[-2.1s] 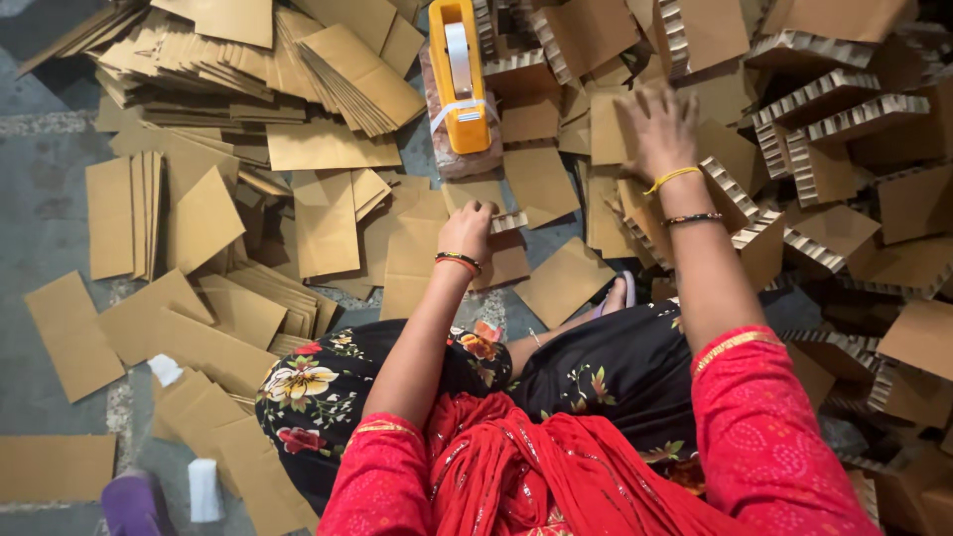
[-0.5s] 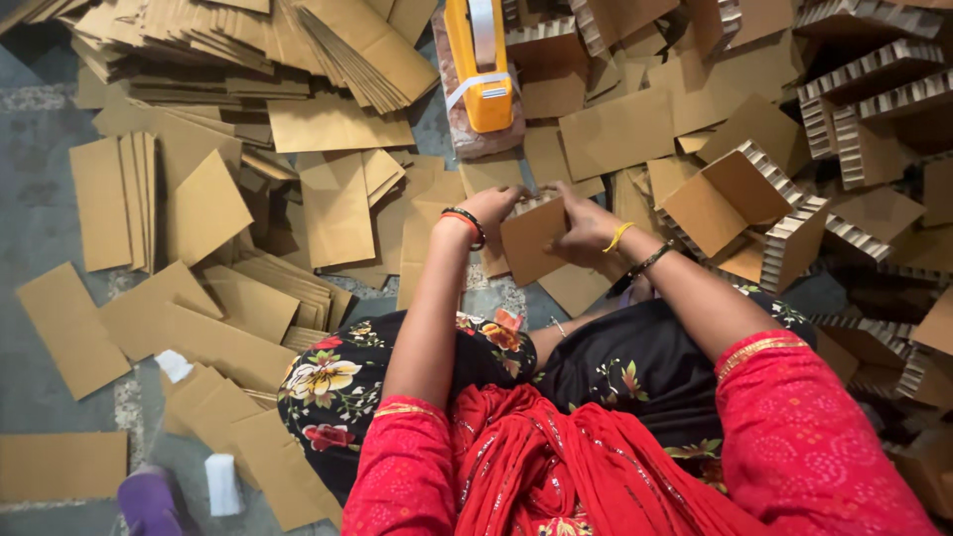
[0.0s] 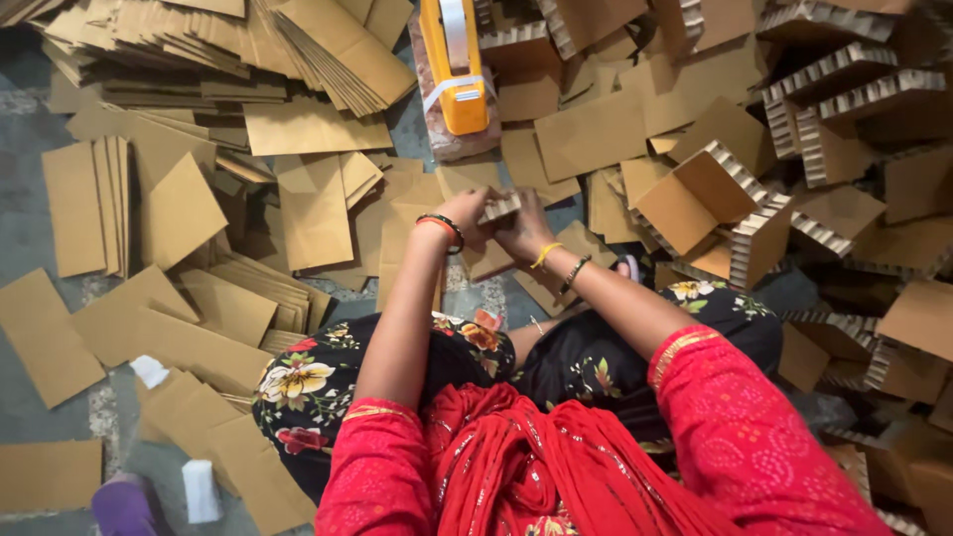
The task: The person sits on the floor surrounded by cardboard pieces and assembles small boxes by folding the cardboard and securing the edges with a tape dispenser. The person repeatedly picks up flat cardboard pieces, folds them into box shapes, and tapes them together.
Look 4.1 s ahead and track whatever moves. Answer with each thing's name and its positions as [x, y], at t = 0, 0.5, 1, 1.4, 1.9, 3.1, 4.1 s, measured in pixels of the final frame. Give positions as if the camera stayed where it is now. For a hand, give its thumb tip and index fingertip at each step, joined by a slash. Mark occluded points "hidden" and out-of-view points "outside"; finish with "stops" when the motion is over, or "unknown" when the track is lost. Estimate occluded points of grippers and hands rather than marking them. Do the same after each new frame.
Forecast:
folded honeycomb cardboard piece: [491, 238] [482, 222] [481, 219] [478, 207] [481, 195] [490, 205] [483, 201]
folded honeycomb cardboard piece: [500, 220] [480, 203] [481, 201] [478, 193] [483, 205] [487, 182] [482, 187]
left hand: [486, 244]/[494, 195] [452, 197]/[459, 182] [452, 188]/[457, 174] [452, 174]/[458, 160] [451, 166]/[460, 149] [457, 200]/[452, 184] [467, 180]/[461, 168]
right hand: [491, 230]/[498, 204] [487, 171]/[490, 145] [458, 79]/[473, 91] [482, 168]/[487, 186] [479, 179]/[508, 180] [523, 159]/[508, 148] [493, 177]/[495, 163]

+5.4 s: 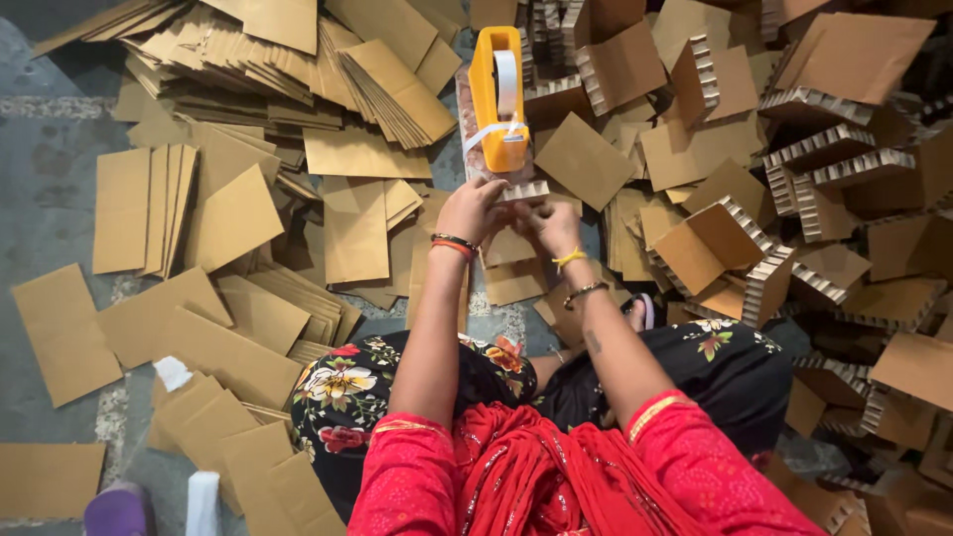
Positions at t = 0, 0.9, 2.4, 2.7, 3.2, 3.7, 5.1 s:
folded honeycomb cardboard piece: [514, 216] [532, 206] [514, 198] [518, 200] [519, 194] [519, 186] hidden
folded honeycomb cardboard piece: [517, 204] [535, 195] [516, 188] [521, 190] [519, 185] [519, 177] hidden
left hand: [504, 208]/[505, 185] [521, 221]/[541, 203] [492, 205]/[501, 178] [493, 204]/[503, 174] [489, 197]/[503, 173] [491, 196]/[498, 167] [487, 239]/[487, 228]
right hand: [516, 208]/[520, 218] [550, 188]/[551, 180] [523, 204]/[523, 222] [521, 206]/[544, 207] [508, 151]/[506, 158] [508, 146]/[508, 152] outside

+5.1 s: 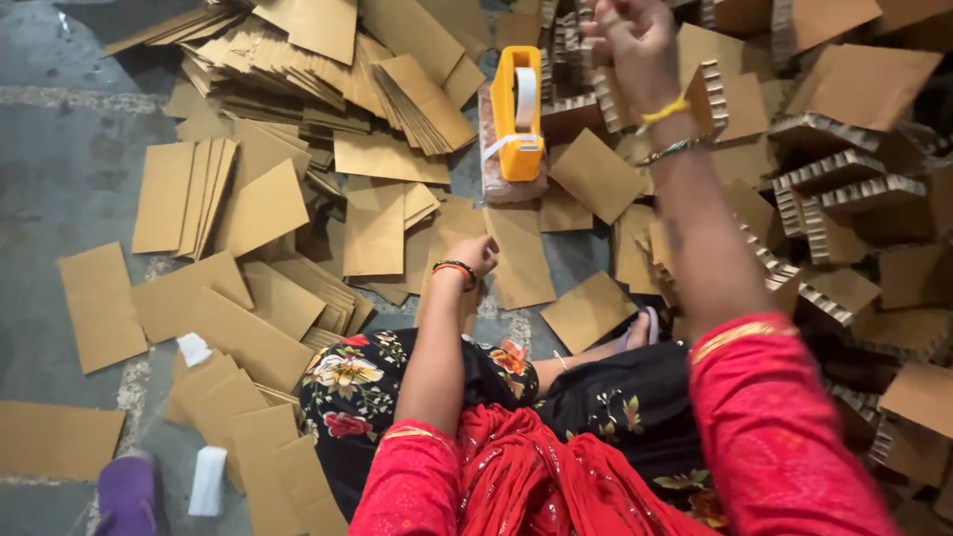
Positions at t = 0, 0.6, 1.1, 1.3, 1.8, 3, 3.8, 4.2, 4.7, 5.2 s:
folded honeycomb cardboard piece: [727, 104] [626, 182] [540, 276] [536, 279] [533, 292] [533, 272] [527, 250] [527, 285] [529, 270] [543, 245]
folded honeycomb cardboard piece: hidden hidden hidden hidden hidden [573, 189] [539, 282] [532, 269] [527, 260] [537, 263]
left hand: [491, 260]/[491, 249] [497, 252]/[486, 221] [498, 269]/[496, 224] [497, 265]/[496, 225] [503, 262]/[500, 226] [504, 259]/[515, 244] [504, 258]/[516, 241] [498, 295]/[524, 249] [517, 277]/[522, 247] [535, 250]/[526, 215]
right hand: [605, 24]/[610, 6] [646, 227]/[638, 171] [556, 261]/[559, 247] [551, 263]/[554, 248] [546, 283]/[546, 266] [594, 211]/[593, 185] [547, 293]/[547, 269] [527, 285]/[546, 242] [517, 278]/[530, 246] [539, 255]/[531, 230]

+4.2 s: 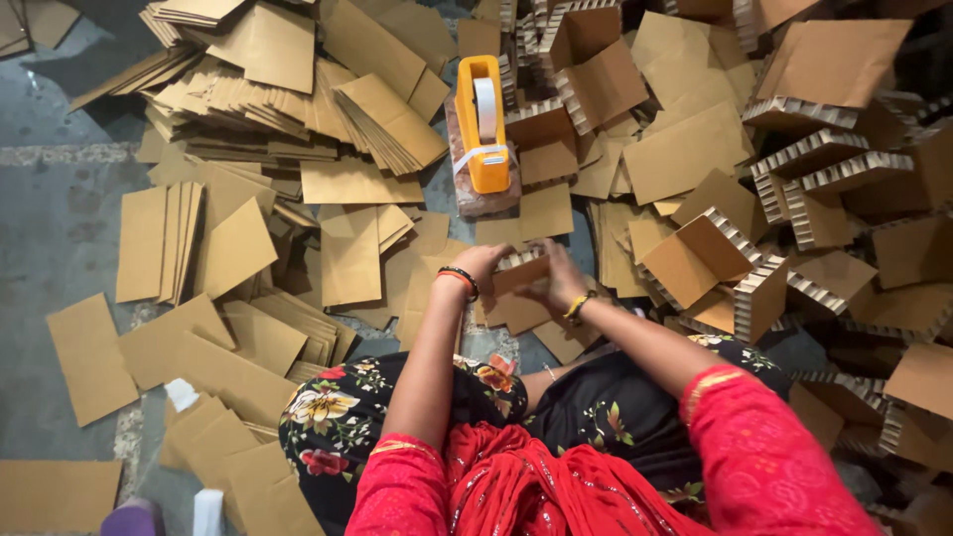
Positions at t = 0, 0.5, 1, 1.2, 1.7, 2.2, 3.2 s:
folded honeycomb cardboard piece: [514, 290] [513, 275] [521, 249] [525, 256] [507, 264] [511, 258] [512, 250]
left hand: [490, 302]/[512, 253] [506, 283]/[509, 252] [519, 254]/[508, 220] [522, 260]/[517, 249] [504, 264]/[494, 244] [498, 241]/[502, 225] [505, 243]/[501, 215]
right hand: [516, 290]/[533, 245] [506, 283]/[517, 250] [523, 259]/[514, 234] [523, 264]/[515, 237] [524, 252]/[525, 224] [535, 171]/[531, 172] [513, 238]/[518, 252]

